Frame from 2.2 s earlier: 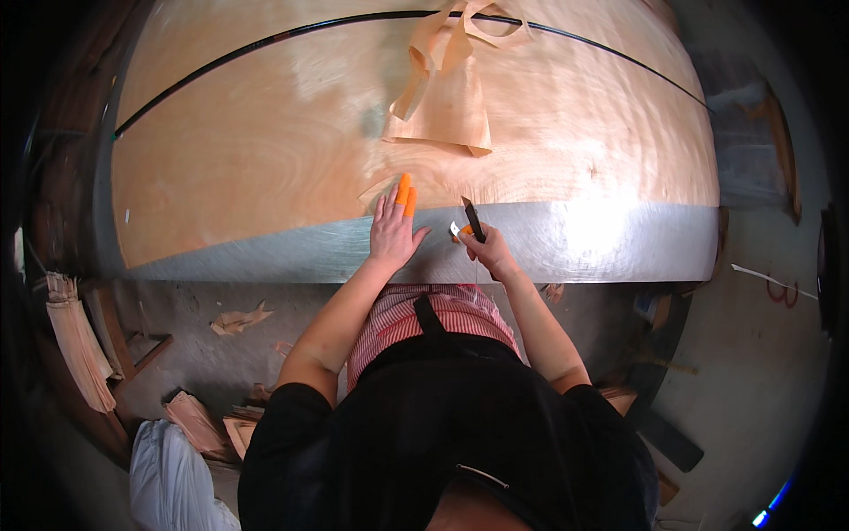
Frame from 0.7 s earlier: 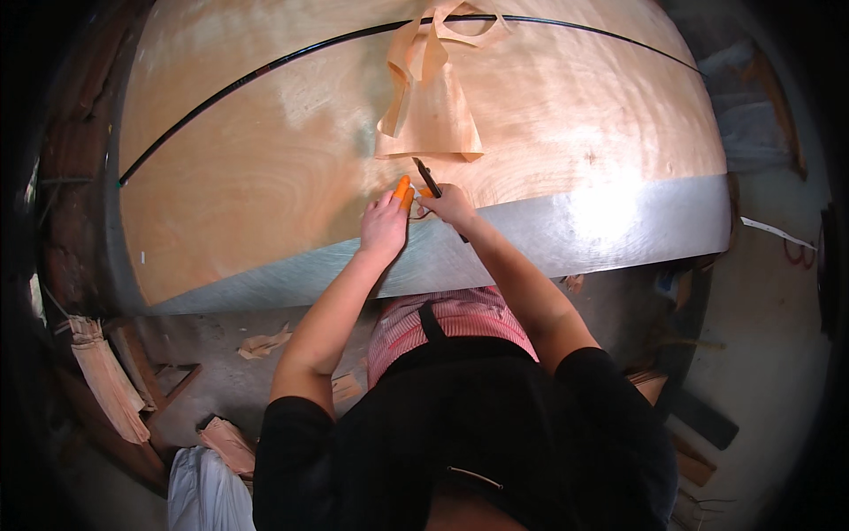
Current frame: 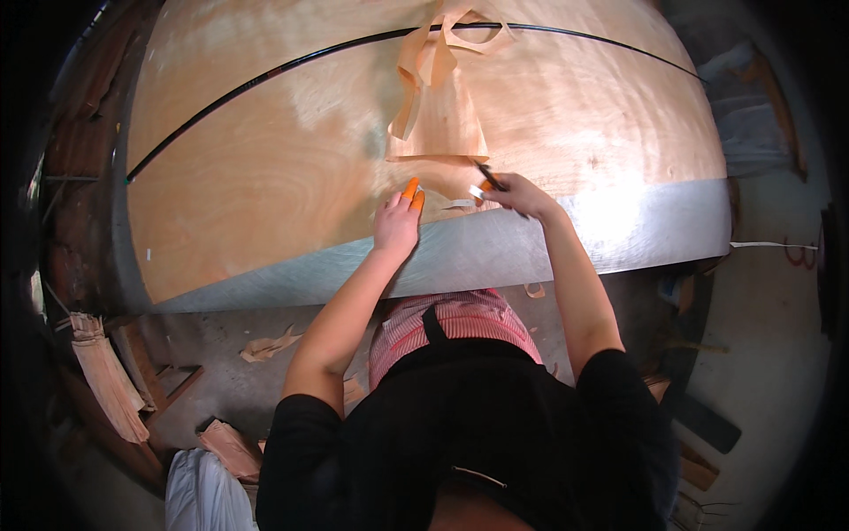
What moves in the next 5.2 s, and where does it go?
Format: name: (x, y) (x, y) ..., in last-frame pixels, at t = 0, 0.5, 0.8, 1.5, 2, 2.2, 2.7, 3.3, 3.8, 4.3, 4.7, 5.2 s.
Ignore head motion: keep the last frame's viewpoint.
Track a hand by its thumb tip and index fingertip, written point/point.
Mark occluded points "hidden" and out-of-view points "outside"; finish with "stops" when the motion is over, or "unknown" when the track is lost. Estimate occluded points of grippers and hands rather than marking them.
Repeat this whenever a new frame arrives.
black utility knife: (492, 179) (539, 241) (495, 224) (471, 201) (500, 195) (513, 215) (497, 225) (471, 218) (459, 228) (454, 233) (457, 222) (404, 203)
white tape strip: (470, 196) (514, 247) (473, 228) (459, 241) (493, 231) (486, 220) (455, 229) (419, 214) (421, 218) (434, 241) (425, 237) (381, 215)
left hand: (418, 216)/(419, 198) (440, 240)/(435, 206) (440, 241)/(435, 205) (457, 242)/(452, 213) (460, 242)/(457, 209) (474, 243)/(470, 217) (470, 255)/(473, 243) (411, 232)/(432, 215) (409, 233)/(437, 214) (439, 256)/(428, 224) (397, 250)/(379, 222) (390, 244)/(367, 223)
right hand: (486, 198)/(487, 199) (519, 250)/(515, 255) (484, 230)/(485, 238) (466, 215)/(474, 209) (497, 210)/(497, 204) (498, 220)/(493, 219) (481, 230)/(476, 225) (454, 226)/(443, 220) (447, 227)/(444, 232) (440, 249)/(445, 249) (441, 237)/(446, 241) (400, 222)/(408, 225)

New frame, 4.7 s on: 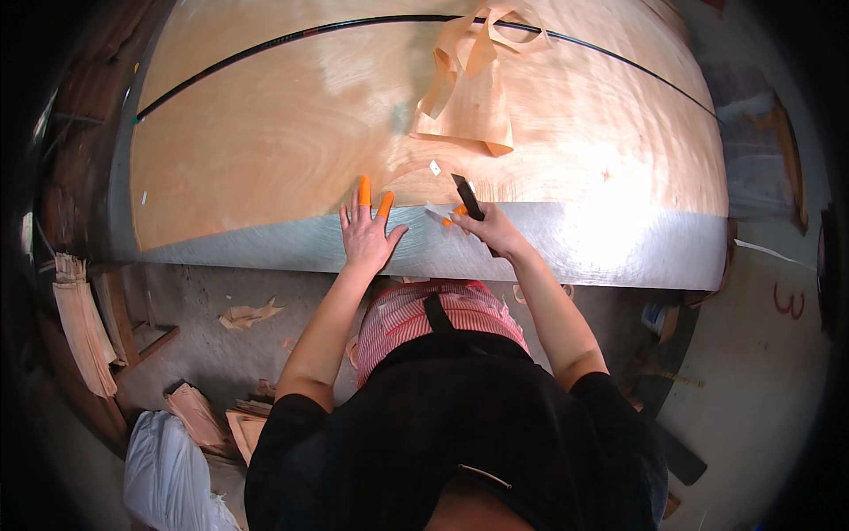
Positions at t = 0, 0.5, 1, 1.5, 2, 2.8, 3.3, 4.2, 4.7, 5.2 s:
black utility knife: (471, 207) (417, 182) (417, 186) (428, 174) (404, 193) (529, 330) (519, 311) (583, 226) (607, 206) (599, 231)
large wood veneer sheet: (431, 64) (431, 64) (431, 64) (431, 64) (431, 64) (404, 20) (450, 25) (509, 29) (504, 28) (524, 14)
white tape strip: (436, 216) (393, 190) (400, 200) (411, 191) hidden hidden hidden hidden hidden hidden
left hand: (404, 227)/(390, 196) (398, 220)/(378, 195) (410, 229)/(385, 192) (395, 225)/(372, 195) (423, 240)/(394, 207) (302, 221)/(319, 220) (294, 177)/(309, 181) (299, 180)/(309, 180) (298, 180)/(305, 177) (298, 209)/(306, 207)
right hand: (453, 219)/(456, 225) (411, 200)/(418, 205) (411, 204)/(416, 203) (426, 192)/(429, 191) (411, 202)/(417, 198) (516, 341)/(514, 337) (509, 318)/(515, 309) (587, 204)/(574, 212) (613, 188)/(610, 192) (603, 211)/(600, 220)

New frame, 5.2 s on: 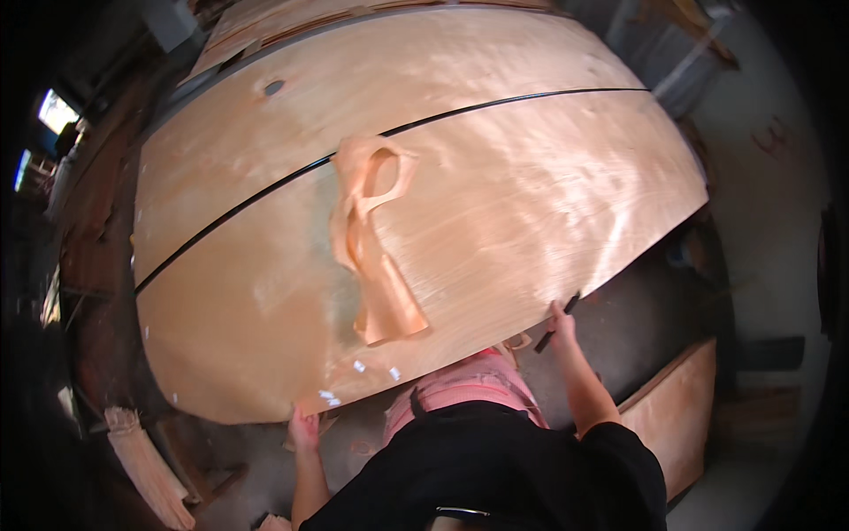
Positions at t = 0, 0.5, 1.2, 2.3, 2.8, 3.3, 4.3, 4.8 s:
black utility knife: (557, 323) (562, 307) (394, 274) (424, 179) (476, 212) (392, 187) (390, 215) (411, 195)
large wood veneer sheet: (391, 157) (392, 152) (318, 158) (361, 145) (346, 146) (352, 152) (363, 176) (349, 185)
veneer scrap with cut-out holes: (374, 239) (374, 239) (353, 212) (276, 22) stops
long black rod: (345, 151) (345, 151) (345, 151) (345, 165) (347, 161) (325, 137) (274, 106) (280, 80)
left hand: (294, 405)/(300, 400) (291, 409)/(304, 407) (282, 264)/(288, 263) (245, 228)/(236, 219) (247, 238)/(238, 225) (240, 218)/(232, 207) (212, 181)/(207, 184) (243, 151)/(225, 135)
right hand: (555, 300)/(554, 312) (557, 285)/(556, 295) (383, 286)/(390, 281) (416, 176)/(411, 164) (486, 217)/(475, 198) (388, 183)/(379, 168) (400, 221)/(392, 201) (399, 196)/(397, 191)

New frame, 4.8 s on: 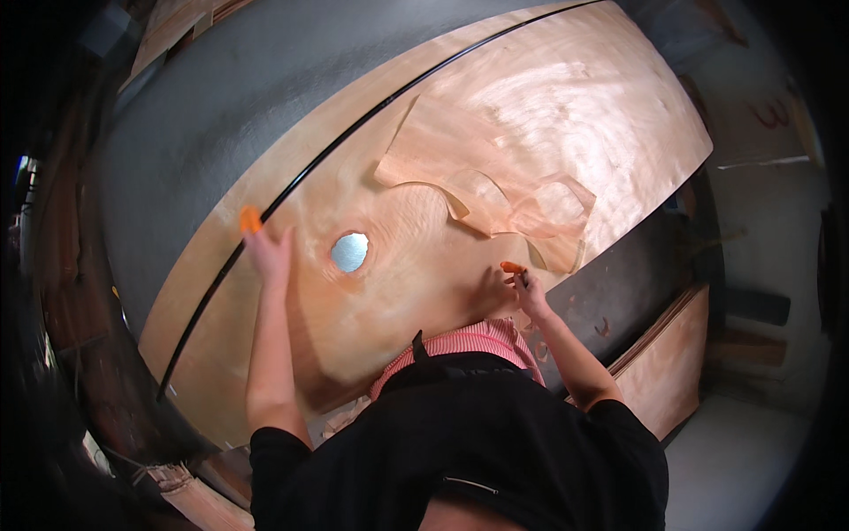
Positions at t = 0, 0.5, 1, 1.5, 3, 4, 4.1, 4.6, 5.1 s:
black utility knife: (524, 279) (536, 246) (512, 234) (505, 228) (398, 233) (391, 216) (412, 222) (434, 214) (450, 217)
veneer scrap with cut-out holes: (484, 186) (464, 180) (409, 227) (416, 235) (420, 246) (420, 246) (420, 246) (420, 246) (412, 256)
left hand: (288, 228)/(252, 211) (363, 188)/(369, 176) (348, 318)/(344, 301) (359, 284)/(336, 258) (343, 273)/(313, 263) (343, 270)/(313, 259) (341, 270)/(312, 259) (342, 270)/(313, 259) (338, 271)/(303, 263)
right hand: (512, 279)/(506, 269) (532, 227)/(524, 224) (500, 224)/(493, 222) (496, 235)/(498, 228) (418, 210)/(405, 221) (416, 213)/(410, 210) (440, 230)/(429, 221) (444, 230)/(448, 224) (462, 219)/(455, 210)

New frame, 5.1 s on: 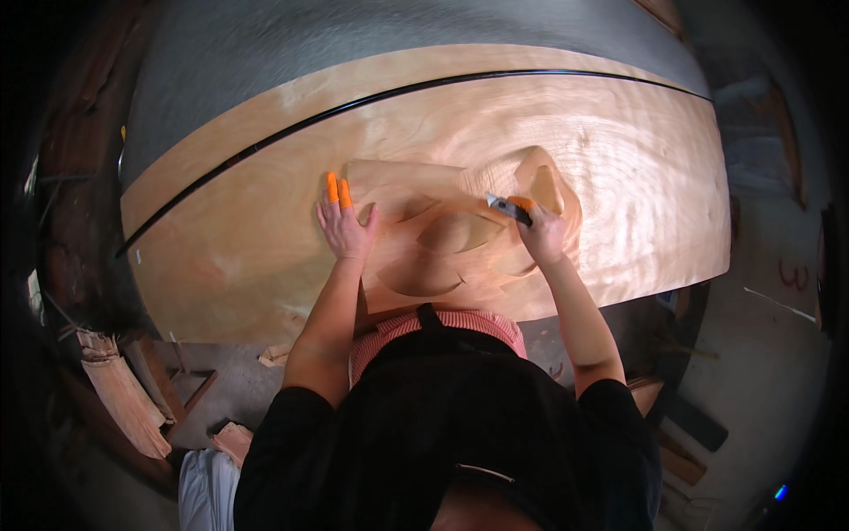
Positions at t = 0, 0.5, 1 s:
black utility knife: (509, 208) (476, 310) (583, 356)
veneer scrap with cut-out holes: (462, 226) (475, 269) (541, 315)
left hand: (374, 206)/(345, 181) (376, 209)/(338, 181) (428, 235)/(415, 194)
right hand: (519, 215)/(517, 205) (495, 310)/(496, 299) (579, 355)/(583, 355)

